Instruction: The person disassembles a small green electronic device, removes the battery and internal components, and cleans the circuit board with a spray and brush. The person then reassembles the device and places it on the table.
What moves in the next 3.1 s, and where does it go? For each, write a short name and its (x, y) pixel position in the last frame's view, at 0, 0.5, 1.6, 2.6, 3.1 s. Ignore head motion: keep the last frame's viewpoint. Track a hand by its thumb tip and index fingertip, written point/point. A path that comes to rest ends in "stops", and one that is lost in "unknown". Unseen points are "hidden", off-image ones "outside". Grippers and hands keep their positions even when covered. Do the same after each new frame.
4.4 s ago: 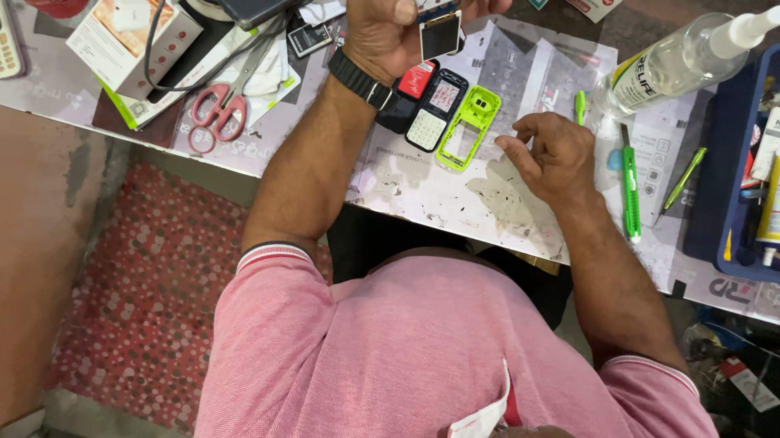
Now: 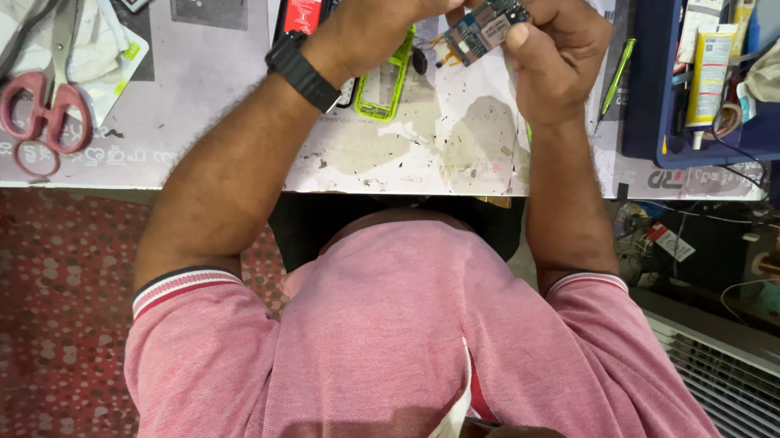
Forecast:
phone circuit board with screen and speaker: (480, 30) (465, 46) (454, 44) (427, 61) hidden
left hand: (449, 0)/(464, 11) outside/(491, 51) outside/(492, 37) (433, 10)/(461, 47) unknown
right hand: (521, 31)/(520, 44) (512, 40)/(507, 48) (511, 22)/(509, 19) (610, 49)/(614, 72) (526, 108)/(536, 92)

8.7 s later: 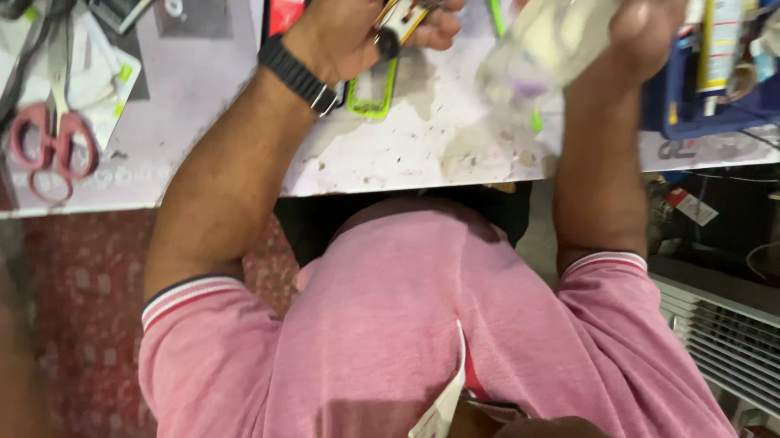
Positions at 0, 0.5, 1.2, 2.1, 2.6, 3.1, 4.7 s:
phone circuit board with screen and speaker: (401, 17) outside (414, 5) (416, 8) outside outside (407, 23)
clear spray bottle: (555, 43) (577, 94) (509, 75) (505, 75) (523, 43) (529, 44) hidden
left hand: outside outside outside outside outside outside outside/(450, 3)
right hand: (607, 14)/outside (671, 66)/outside (481, 82)/outside (475, 73)/outside (497, 50)/outside (500, 37)/outside (533, 66)/(562, 51)

